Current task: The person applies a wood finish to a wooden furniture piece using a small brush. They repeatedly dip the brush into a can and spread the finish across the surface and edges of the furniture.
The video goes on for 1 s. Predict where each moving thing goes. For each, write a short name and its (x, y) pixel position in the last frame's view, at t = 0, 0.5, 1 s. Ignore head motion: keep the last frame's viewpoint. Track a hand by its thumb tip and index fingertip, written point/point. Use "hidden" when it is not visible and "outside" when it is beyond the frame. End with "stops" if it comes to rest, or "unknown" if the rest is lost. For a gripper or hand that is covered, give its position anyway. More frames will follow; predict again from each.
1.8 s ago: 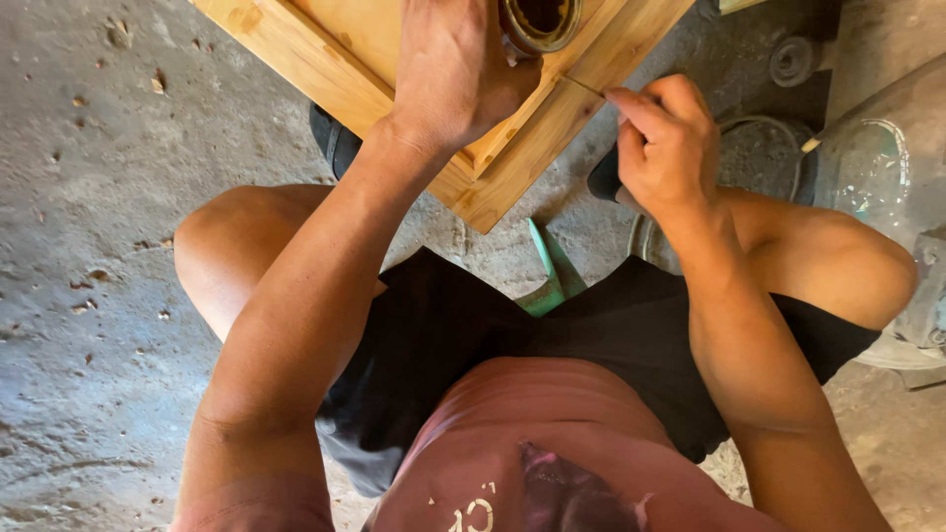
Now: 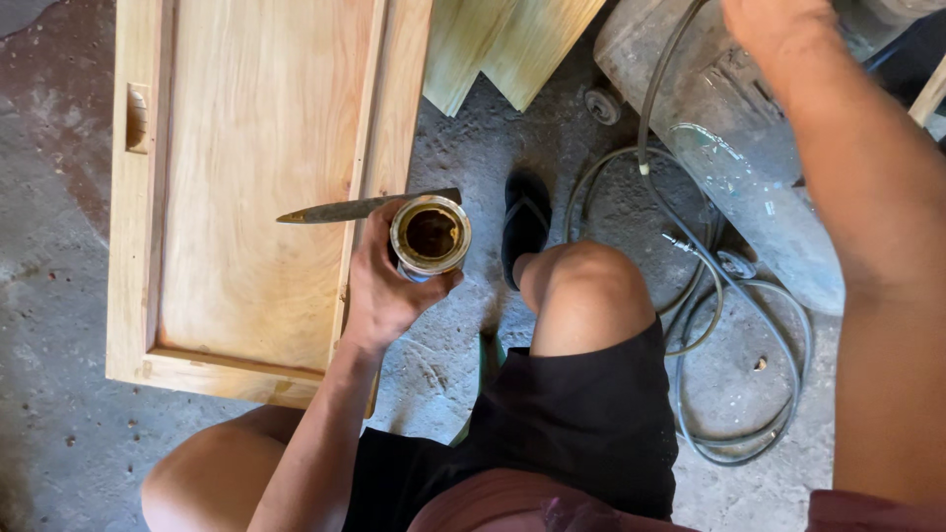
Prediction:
small open tin can with yellow label: (429, 239) (427, 356) (274, 366)
flat pointed metal knife blade: (370, 207) (370, 292) (312, 380)
left hand: (456, 270)/(412, 202) (427, 391)/(409, 314) (302, 386)/(223, 348)

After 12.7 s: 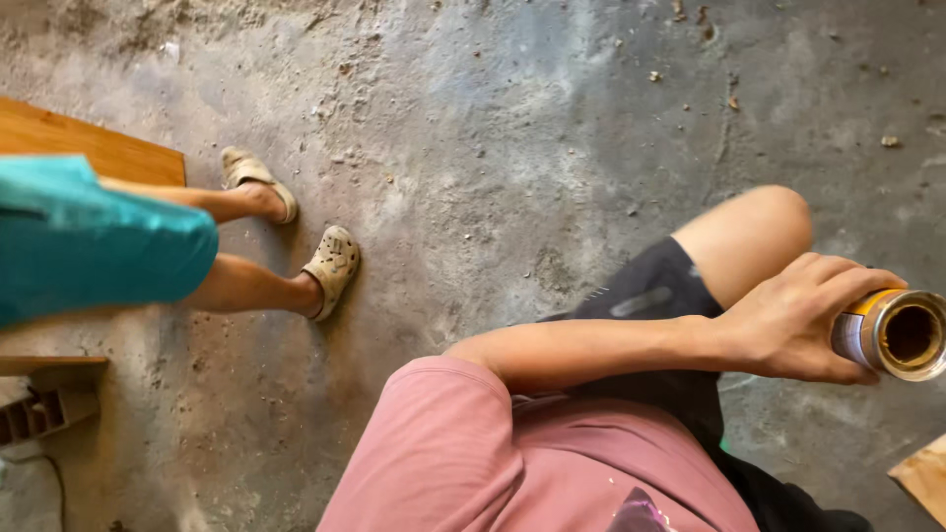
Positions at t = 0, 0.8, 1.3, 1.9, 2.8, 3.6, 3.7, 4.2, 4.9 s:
small open tin can with yellow label: (894, 334) (722, 274) (728, 286) (731, 295) (733, 295) (735, 300) (733, 305) (745, 323) (852, 420)
flat pointed metal knife blade: hidden (843, 336) (870, 352) (806, 339) (813, 325) (797, 380) (805, 397) (811, 385) outside
left hand: (873, 371)/(901, 282) (712, 305)/(725, 225) (715, 315)/(734, 239) (710, 315)/(742, 252) (704, 318)/(743, 251) (724, 321)/(751, 259) (720, 321)/(751, 263) (732, 341)/(766, 283) (806, 426)/(910, 383)
right hand: (917, 324)/(931, 296) (856, 359)/(852, 323) (795, 368)/(831, 312) (752, 310)/(768, 292) (789, 314)/(800, 301) (800, 404)/(783, 355) (802, 418)/(786, 367) (790, 385)/(807, 361) outside

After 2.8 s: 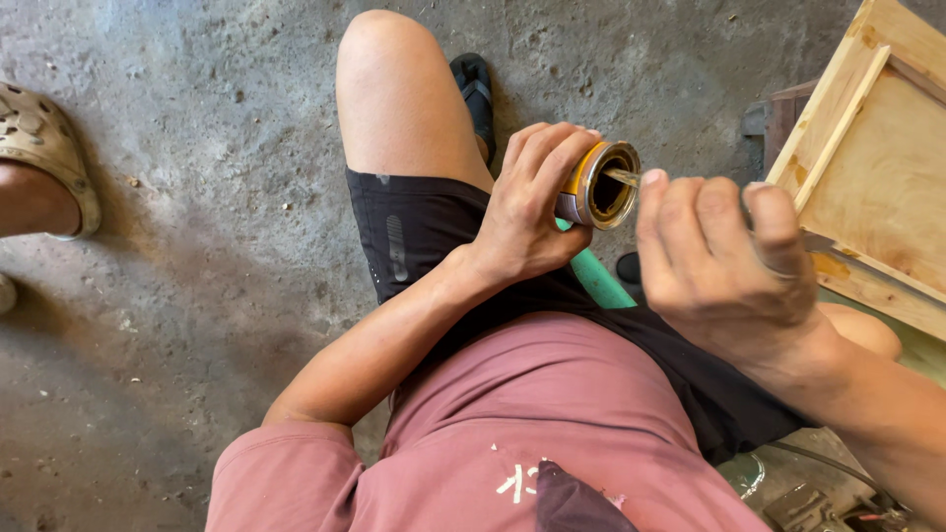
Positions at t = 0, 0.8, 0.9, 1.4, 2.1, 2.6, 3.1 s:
small open tin can with yellow label: (599, 185) (602, 190) (602, 194) (619, 207) (744, 265) (822, 282) (842, 274)
flat pointed metal knife blade: (695, 199) (683, 243) (694, 256) (695, 242) (894, 336) outside (920, 334)
left hand: (580, 217)/(593, 137) (598, 211)/(604, 143) (594, 212)/(604, 147) (611, 226)/(626, 162) (706, 283)/(784, 215) (762, 282)/(889, 250) (792, 285)/(907, 246)
right hand: (669, 196)/(674, 180) (692, 263)/(665, 226) (697, 275)/(671, 236) (678, 250)/(685, 222) (898, 340)/(893, 328) (941, 345)/(941, 324) (912, 333)/(921, 322)

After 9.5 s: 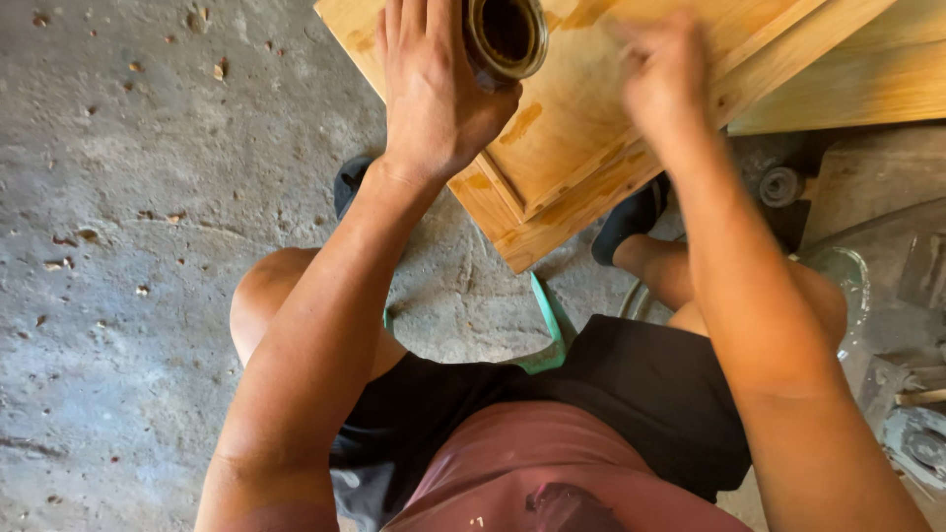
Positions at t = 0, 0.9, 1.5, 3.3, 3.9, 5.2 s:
small open tin can with yellow label: (503, 37) outside outside (565, 65) (644, 223) (708, 183)
flat pointed metal knife blade: hidden hidden outside (709, 71) (683, 189) (746, 152)
left hand: (497, 72)/outside (534, 36)/outside (503, 27)/outside (589, 116)/(573, 44) (638, 255)/(627, 192) (539, 318)/(508, 317)
right hand: (637, 45)/(621, 22) outside outside (723, 69)/(706, 69) (604, 259)/(663, 194) (677, 188)/(746, 158)

